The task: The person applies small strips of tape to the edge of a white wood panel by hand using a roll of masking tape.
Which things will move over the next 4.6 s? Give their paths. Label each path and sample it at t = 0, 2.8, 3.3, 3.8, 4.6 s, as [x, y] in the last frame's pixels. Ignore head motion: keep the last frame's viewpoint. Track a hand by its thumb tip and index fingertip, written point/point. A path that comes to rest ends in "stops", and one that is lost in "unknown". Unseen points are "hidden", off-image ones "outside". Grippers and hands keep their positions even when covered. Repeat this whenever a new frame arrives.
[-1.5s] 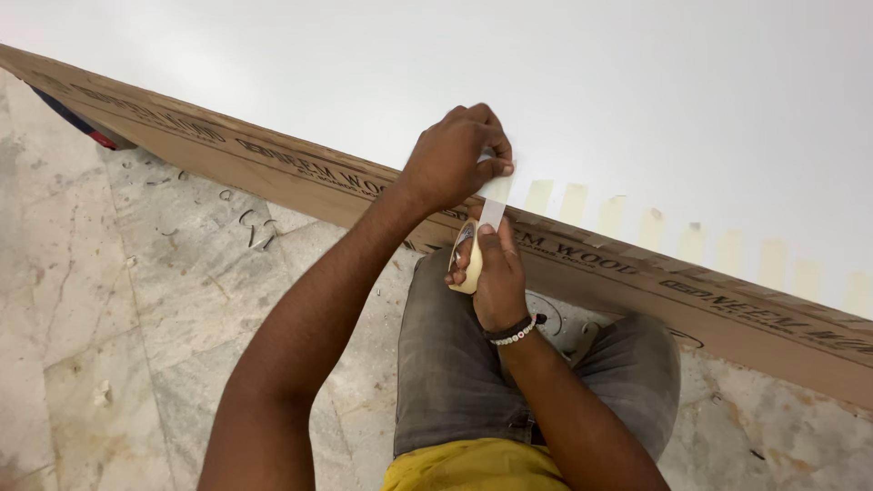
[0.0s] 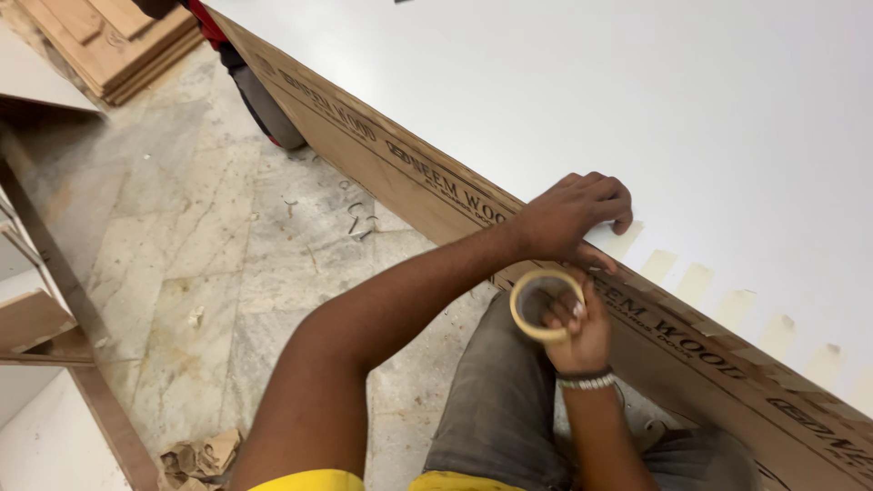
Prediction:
roll of cream masking tape: [547, 304] hidden [746, 413] [680, 407] [697, 418]
left hand: [614, 280]/[612, 229] [771, 423]/[823, 314] [714, 342]/[758, 280] [701, 287]/[712, 219] [667, 315]/[690, 238]

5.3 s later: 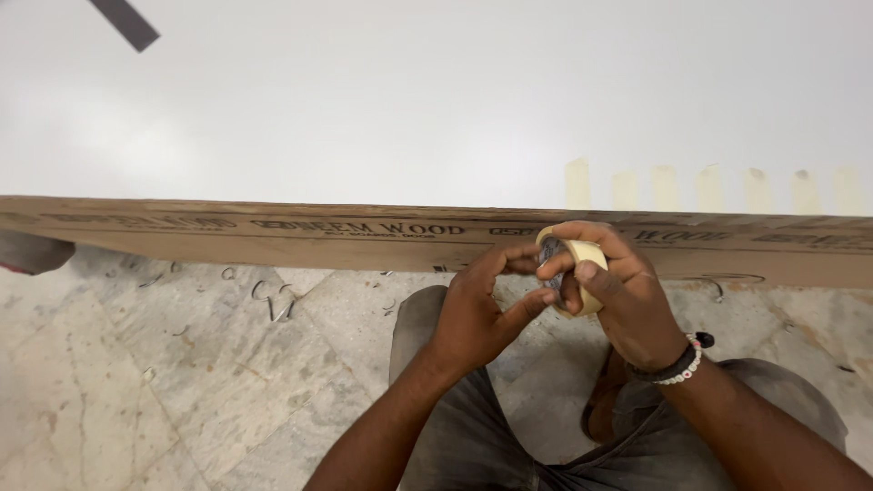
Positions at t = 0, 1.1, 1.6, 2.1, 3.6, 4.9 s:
roll of cream masking tape: [572, 270] [557, 270] [542, 288] [546, 287] [565, 250] [533, 298]
left hand: [558, 304]/[540, 245] [558, 291]/[534, 245] [570, 193]/[549, 189] [573, 184]/[556, 182] [621, 207]/[629, 126] [582, 258]/[598, 165]
right hand: [584, 261]/[557, 233] [536, 307]/[554, 210] [557, 255]/[536, 236] [563, 246]/[532, 244] [609, 207]/[606, 221] [535, 273]/[524, 272]

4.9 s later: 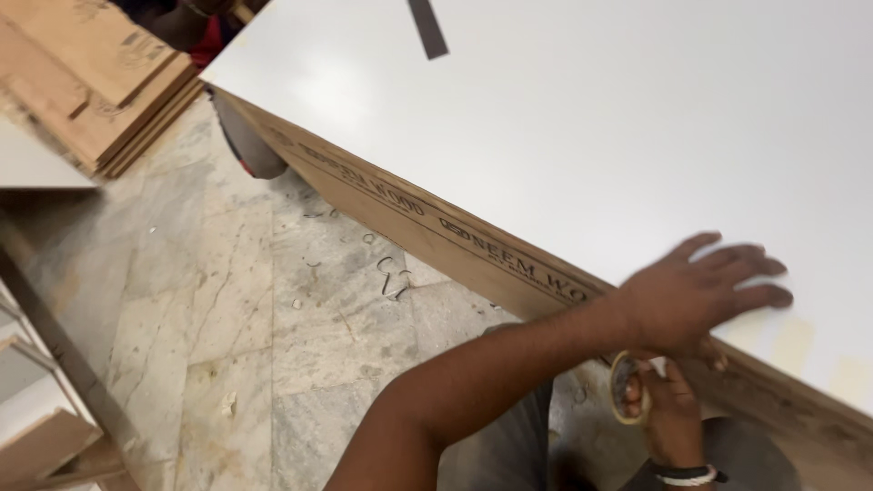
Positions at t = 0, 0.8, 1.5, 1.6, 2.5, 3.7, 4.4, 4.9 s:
roll of cream masking tape: [630, 387] [603, 384] [585, 382] [598, 386] [707, 414] [658, 393] [642, 396] [597, 380]
left hand: [719, 373]/[792, 293] [736, 366]/[771, 282] [777, 302]/[792, 270] [784, 304]/[792, 267] [763, 383]/[804, 341] [740, 334]/[717, 317] [701, 373]/[762, 304] [695, 363]/[764, 292]
right hand: [646, 364]/[633, 358] [554, 324]/[548, 320] [582, 352]/[579, 347] [597, 353]/[593, 347] [691, 409]/[721, 363] [703, 372]/[660, 353] [690, 377]/[659, 364] [651, 371]/[643, 370]

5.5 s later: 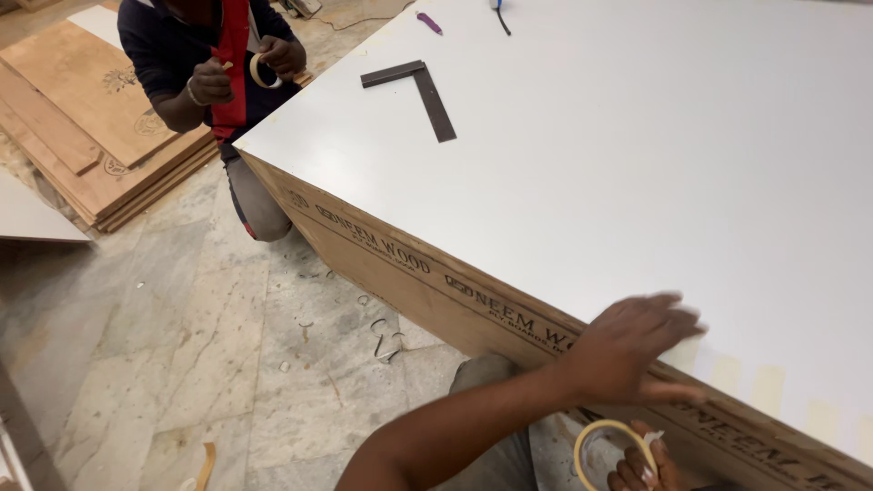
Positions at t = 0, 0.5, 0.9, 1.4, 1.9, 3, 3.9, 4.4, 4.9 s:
roll of cream masking tape: [614, 458] [603, 453] [647, 439] [610, 424] [606, 408] [586, 405] [594, 399] [558, 390] [612, 448]
left hand: [691, 405]/[698, 333] [677, 388]/[694, 329] [664, 464]/[672, 400] [642, 378]/[634, 365] [664, 332]/[648, 322] [651, 382]/[674, 314] [652, 380]/[683, 324] [652, 371]/[686, 315] [652, 384]/[684, 316]
right hand: [654, 445]/[629, 427] [639, 433]/[616, 414] [611, 454]/[661, 400] [611, 415]/[625, 374] [637, 384]/[609, 371] [639, 388]/[633, 399] [646, 382]/[616, 375] [609, 373]/[606, 377] [651, 436]/[630, 411]

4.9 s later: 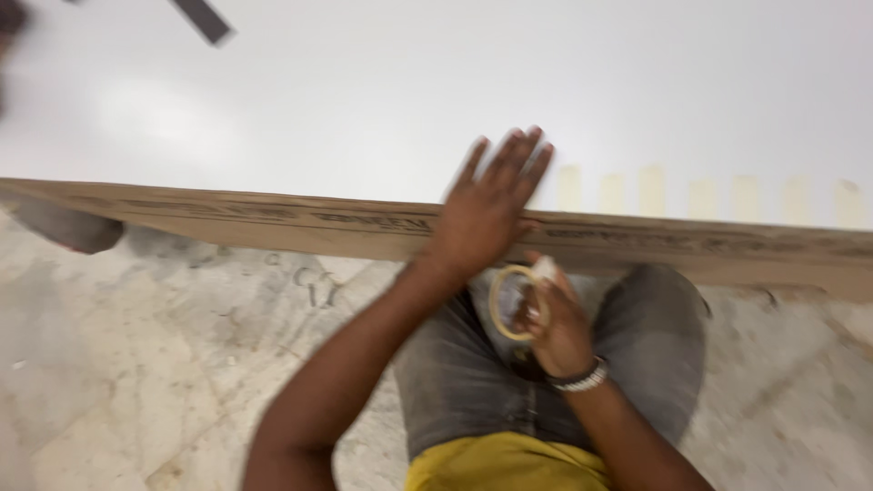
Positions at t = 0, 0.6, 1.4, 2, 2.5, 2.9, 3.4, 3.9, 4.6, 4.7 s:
roll of cream masking tape: [518, 301] [529, 299] [495, 282] [496, 284] [492, 278] [470, 278] [501, 319] [512, 306] [479, 288] [481, 280]
left hand: [535, 230]/[543, 150] [528, 291]/[516, 270] [525, 211]/[513, 208] [531, 195]/[508, 182] [526, 241]/[518, 180] [526, 235]/[510, 174] [505, 243]/[509, 167] [510, 292]/[485, 230] [499, 218]/[487, 218] [503, 202]/[489, 198]
right hand: [547, 278]/[526, 260] [527, 290]/[524, 240] [512, 258]/[497, 236] [515, 252]/[488, 248] [520, 242]/[490, 248] [509, 243]/[504, 253] [526, 285]/[503, 284] [495, 319]/[513, 258] [488, 256]/[472, 248] [494, 249]/[475, 241]

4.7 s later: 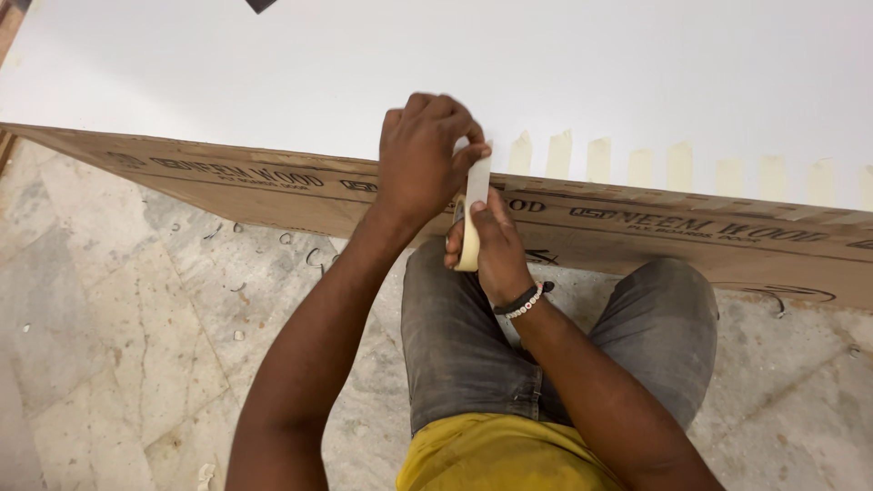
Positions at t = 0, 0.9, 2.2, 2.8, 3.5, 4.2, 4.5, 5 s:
roll of cream masking tape: [465, 236] [455, 234] [635, 132] [585, 185] [590, 174] [628, 151] [630, 148] [649, 170]
left hand: [486, 151]/[472, 147] [477, 185]/[470, 126] [502, 170]/[470, 88] [512, 163]/[469, 68] [510, 177]/[494, 94] [495, 212]/[513, 136] [501, 215]/[514, 139] [520, 217]/[536, 149]
right hand: [478, 203]/[461, 196] [471, 201]/[452, 202] [607, 140]/[607, 122] [545, 201]/[578, 163] [549, 177]/[578, 157] [568, 154]/[591, 124] [561, 157]/[586, 127] [589, 169]/[614, 147]

